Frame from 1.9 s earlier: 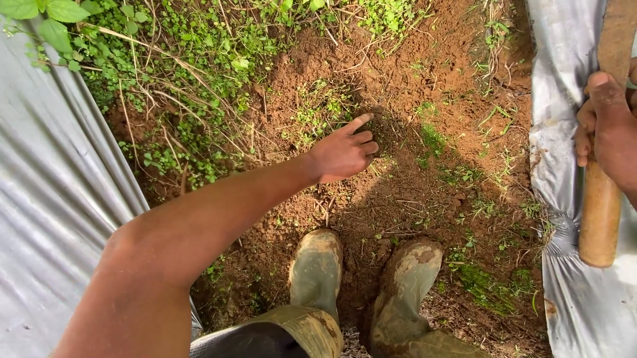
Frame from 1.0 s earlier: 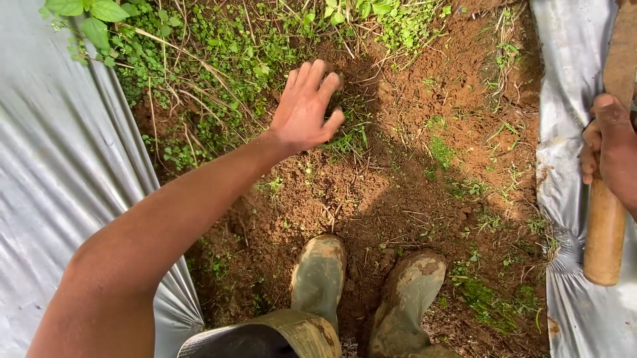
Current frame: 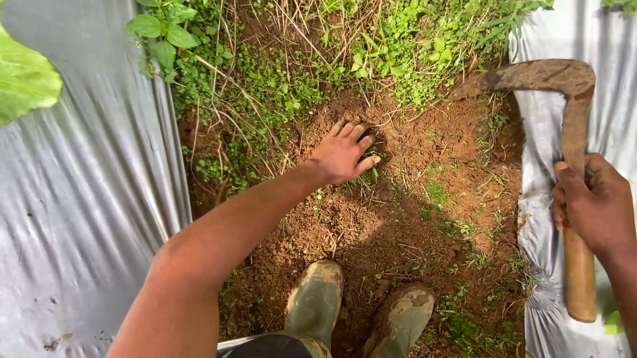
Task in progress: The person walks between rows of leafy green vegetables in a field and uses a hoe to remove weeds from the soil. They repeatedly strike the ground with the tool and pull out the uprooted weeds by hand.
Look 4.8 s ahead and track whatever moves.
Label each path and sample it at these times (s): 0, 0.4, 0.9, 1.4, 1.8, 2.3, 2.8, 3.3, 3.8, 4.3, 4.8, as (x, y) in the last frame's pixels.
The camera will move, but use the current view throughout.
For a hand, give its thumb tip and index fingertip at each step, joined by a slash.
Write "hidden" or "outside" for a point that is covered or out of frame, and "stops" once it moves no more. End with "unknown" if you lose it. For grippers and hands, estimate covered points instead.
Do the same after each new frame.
curved sickle hoe with wooden handle: (574, 154) (567, 129) (444, 118) (414, 92) (393, 108) (384, 109) (395, 111) (397, 99) (374, 103) (378, 109) (380, 99)
left hand: (380, 160)/(373, 138) (360, 146)/(354, 131) (324, 134)/(320, 109) (302, 116)/(300, 96) (326, 108)/(300, 83) (306, 107)/(292, 109) (310, 122)/(301, 125) (309, 129)/(303, 137) (311, 136)/(301, 143) (319, 141)/(310, 136) (319, 158)/(312, 148)
right hand: (560, 165)/(566, 179) (554, 146)/(558, 154) (443, 131)/(437, 136) (409, 111)/(400, 103) (391, 125)/(382, 122) (381, 123)/(375, 123) (395, 127)/(387, 121) (393, 117)/(386, 109) (373, 115)/(374, 106) (379, 116)/(381, 108) (376, 112)/(376, 106)

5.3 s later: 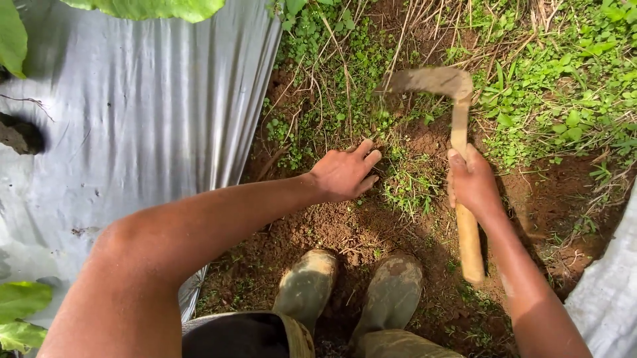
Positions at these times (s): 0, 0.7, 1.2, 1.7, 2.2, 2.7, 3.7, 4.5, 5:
curved sickle hoe with wooden handle: (459, 144) (457, 148) (447, 147) (458, 152) (453, 166) (466, 175) (472, 168) (475, 177) (476, 179)
left hand: (372, 178)/(372, 162) (357, 156)/(358, 123) (365, 179)/(374, 147) (367, 187)/(385, 163) (380, 190)/(399, 161) (397, 207)/(401, 158) (421, 205)/(405, 160) (320, 132)/(341, 136) (317, 125)/(324, 130)
right hand: (453, 157)/(460, 147) (456, 158)/(459, 151) (445, 160)/(452, 150) (461, 166)/(469, 158) (458, 180)/(468, 166) (472, 197)/(474, 176) (468, 179)/(466, 170) (469, 193)/(470, 180) (467, 191)/(470, 177)

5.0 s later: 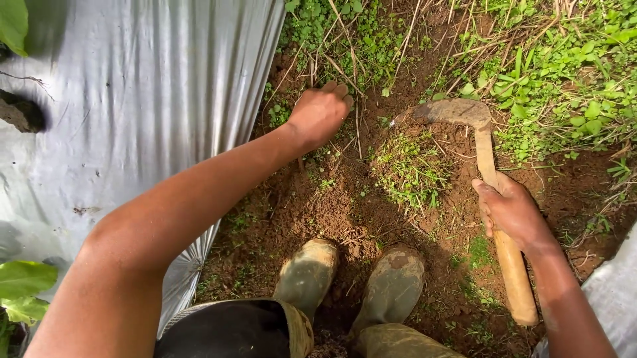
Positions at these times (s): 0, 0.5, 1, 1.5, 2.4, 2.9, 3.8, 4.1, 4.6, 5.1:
curved sickle hoe with wooden handle: (487, 171) (486, 169) (487, 171) (488, 175) (513, 131) (478, 116) (470, 137) (508, 110) (472, 135) (467, 138)
left hand: (323, 111)/(331, 116) (343, 141)/(332, 129) (325, 129)/(328, 131) (348, 156)/(344, 165) (412, 75)/(382, 39) (371, 78)/(355, 66) (373, 82)/(366, 76) (373, 81)/(361, 79) (375, 79)/(368, 82) (373, 90)/(367, 88)
right hand: (476, 183)/(481, 169) (475, 180)/(476, 170) (479, 182)/(490, 169) (485, 191)/(494, 176) (495, 153)/(503, 150) (465, 138)/(466, 123) (463, 156)/(461, 146) (482, 136)/(484, 124) (473, 150)/(473, 139) (475, 144)/(476, 134)

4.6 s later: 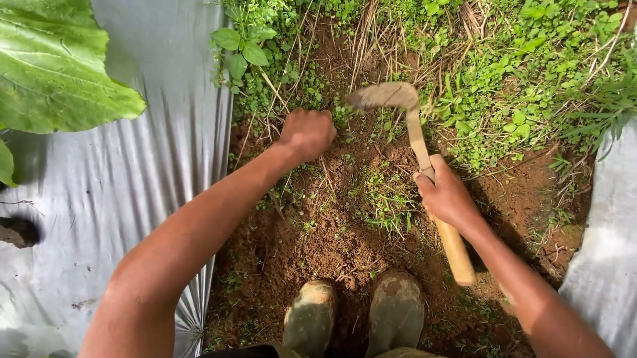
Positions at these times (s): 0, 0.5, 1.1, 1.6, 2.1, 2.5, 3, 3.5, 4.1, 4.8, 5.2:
curved sickle hoe with wooden handle: (423, 161) (419, 165) (428, 160) (486, 140) (488, 143) (487, 143) (477, 143) stops
left hand: (325, 130)/(322, 133) (327, 139)/(323, 137) (324, 143)/(348, 119) (326, 135)/(339, 129) (348, 144)/(353, 132) (385, 200)/(403, 178) (399, 201)/(403, 162) (370, 156)/(383, 129) (356, 132)/(358, 136) (400, 197)/(402, 199) (383, 185)/(374, 185)
right hand: (426, 175)/(426, 164) (426, 169)/(427, 159) (428, 178)/(426, 168) (472, 160)/(479, 158) (476, 162)/(479, 160) (480, 160)/(479, 159) (466, 160)/(469, 159) (472, 161)/(470, 149) (466, 162)/(463, 154) (462, 163)/(469, 162) (463, 158)/(470, 158)

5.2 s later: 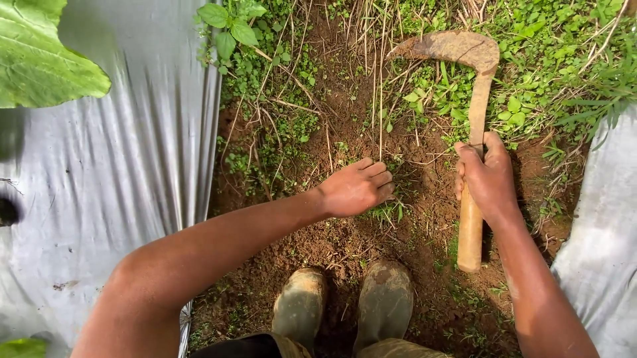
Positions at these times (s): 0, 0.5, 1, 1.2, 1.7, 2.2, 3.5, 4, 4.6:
curved sickle hoe with wooden handle: (476, 132) (479, 131) (475, 133) (472, 132) (429, 132) (403, 126) (407, 123) (383, 148) (383, 152)
left hand: (376, 173)/(367, 172) (384, 174)/(394, 156) (303, 130)/(309, 107) (290, 126)/(302, 120) (275, 138)/(276, 133) (278, 133)/(266, 128) (272, 137)/(282, 120) (276, 146)/(278, 129) (289, 151)/(314, 124)
right hand: (458, 145)/(465, 145) (462, 147)/(465, 142) (459, 150)/(463, 148) (457, 151)/(463, 150) (419, 148)/(426, 152) (403, 143)/(401, 132) (399, 142)/(398, 132) (389, 159)/(385, 155) (386, 172)/(389, 156)

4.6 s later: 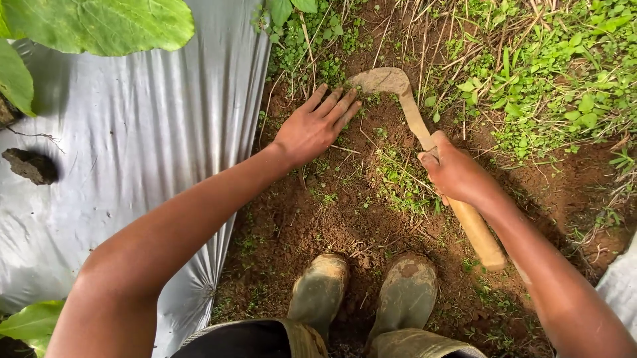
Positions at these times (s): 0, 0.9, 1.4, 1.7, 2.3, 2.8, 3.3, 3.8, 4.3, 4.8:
curved sickle hoe with wooden handle: (426, 141) (444, 153) (508, 198) (505, 199) (593, 162) (577, 159) (577, 159) (575, 168) (571, 165) (570, 167)
left hand: (325, 131)/(356, 105) (335, 133)/(347, 127) (397, 168)/(402, 166) (383, 180)/(398, 172) (417, 166)/(413, 145) (394, 123)/(392, 118) (410, 153)/(405, 161) (372, 179)/(386, 151) (312, 143)/(298, 134) (310, 154)/(304, 147)
right hand: (428, 162)/(431, 146) (443, 173)/(459, 146) (510, 227)/(523, 212) (506, 221)/(526, 197) (576, 188)/(579, 185) (564, 180)/(565, 186) (560, 179)/(563, 184) (559, 184)/(561, 184) stops

